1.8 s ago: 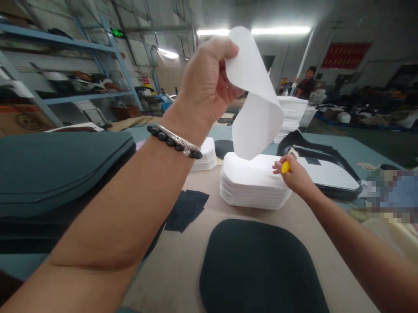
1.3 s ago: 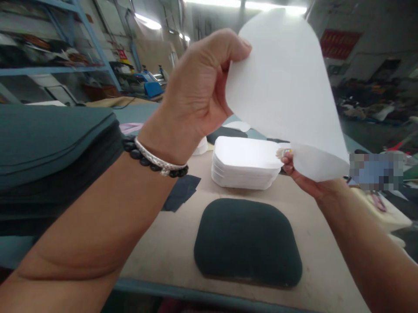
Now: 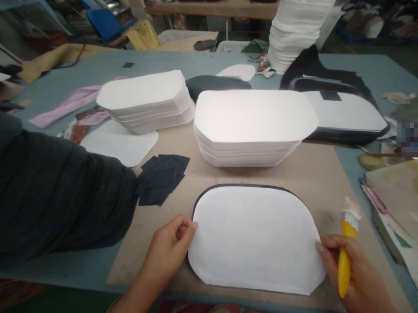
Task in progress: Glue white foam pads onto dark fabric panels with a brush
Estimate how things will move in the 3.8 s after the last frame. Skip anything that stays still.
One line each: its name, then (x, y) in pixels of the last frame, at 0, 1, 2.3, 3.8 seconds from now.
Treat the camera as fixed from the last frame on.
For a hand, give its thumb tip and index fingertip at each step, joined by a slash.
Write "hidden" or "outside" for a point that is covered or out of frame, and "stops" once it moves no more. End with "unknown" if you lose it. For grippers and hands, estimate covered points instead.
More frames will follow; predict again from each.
yellow-handled glue brush: (347, 244) (339, 240) (332, 236) (292, 210)
left hand: (197, 223)/(190, 236) (199, 222)/(194, 236) (202, 222)/(193, 227) (245, 229)/(242, 199)
right hand: (319, 249)/(325, 245) (312, 251)/(318, 248) (317, 245)/(319, 242) (269, 223)/(273, 212)

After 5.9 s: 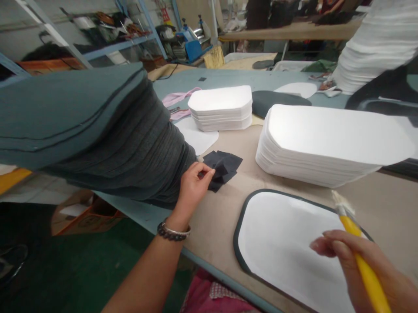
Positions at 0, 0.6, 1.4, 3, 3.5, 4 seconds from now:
yellow-handled glue brush: (356, 239) (303, 200) (346, 214) hidden (189, 95) outside
dark rounded fabric panel: (65, 100) (65, 100) hidden outside (32, 133) (293, 288)
small black fabric patch: (218, 170) (257, 199) (306, 211) (308, 237) hidden hidden
left hand: (212, 171)/(211, 176) (240, 194)/(243, 194) (292, 204)/(288, 210) (46, 134)/(33, 135) (152, 256)/(145, 270) (194, 226)/(225, 224)
right hand: (324, 242)/(316, 236) (270, 211)/(275, 213) (322, 218)/(323, 214) unknown

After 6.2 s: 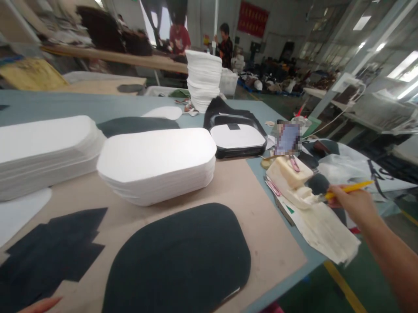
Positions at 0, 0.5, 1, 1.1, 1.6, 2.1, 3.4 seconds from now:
yellow-handled glue brush: (341, 191) (281, 177) (182, 153) (154, 146) (103, 126) (116, 111) (190, 145)

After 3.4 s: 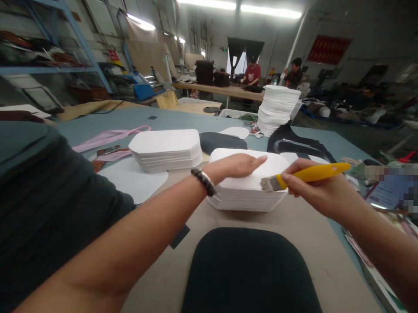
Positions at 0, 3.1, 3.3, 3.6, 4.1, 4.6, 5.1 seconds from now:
yellow-handled glue brush: (304, 177) (306, 189) (383, 205) (380, 292) (351, 303) (341, 293) (340, 297)
white foam pad: (250, 171) (328, 80) (282, 144) (267, 279) (258, 301) (256, 298) (258, 302)
right hand: (280, 180)/(282, 183) (322, 187)/(317, 176) (355, 205)/(369, 195) (348, 299)/(357, 290) (326, 308)/(332, 308) (319, 301)/(325, 301) (317, 309)/(326, 307)

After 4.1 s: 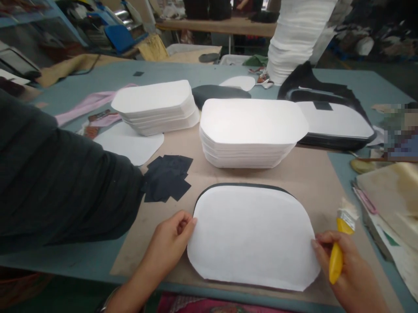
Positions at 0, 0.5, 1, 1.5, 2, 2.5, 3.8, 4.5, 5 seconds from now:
yellow-handled glue brush: (341, 241) (332, 233) (330, 236) (327, 233) (334, 232) (334, 232) (333, 234) (327, 238) (331, 240)
white foam pad: (252, 237) (251, 231) (252, 234) (247, 230) (255, 234) (255, 234) (249, 228) stops
left hand: (197, 220)/(191, 231) (199, 219)/(192, 232) (200, 219)/(194, 231) (201, 218)/(194, 227) (201, 218)/(197, 227) (204, 217)/(200, 225) (197, 217)/(190, 222) (227, 235)/(235, 215) (226, 237)/(235, 215)
right hand: (315, 243)/(320, 243) (309, 238)/(314, 238) (305, 243)/(314, 241) (306, 236)/(309, 237) (308, 240)/(316, 239) (311, 242)/(322, 240) (309, 240)/(313, 235) (308, 241)/(307, 235) (307, 241)/(310, 241)

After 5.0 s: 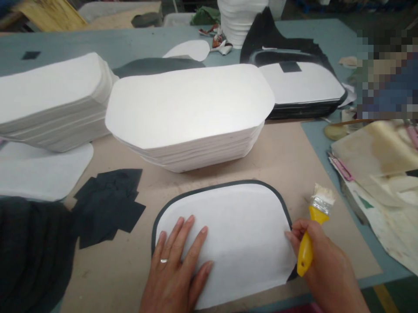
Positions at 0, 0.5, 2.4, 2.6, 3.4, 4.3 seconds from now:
yellow-handled glue brush: (314, 228) (311, 224) hidden (304, 229) (225, 196) (251, 195)
white foam pad: (225, 243) (224, 242) (227, 254) stops
small black fabric patch: hidden hidden (112, 215) (107, 216) (199, 267) (221, 207)
left hand: (202, 259)/(207, 231) (202, 258)/(206, 231) (113, 222)/(114, 218) (107, 222)/(108, 224) (190, 261)/(199, 255) (209, 202)/(212, 191)

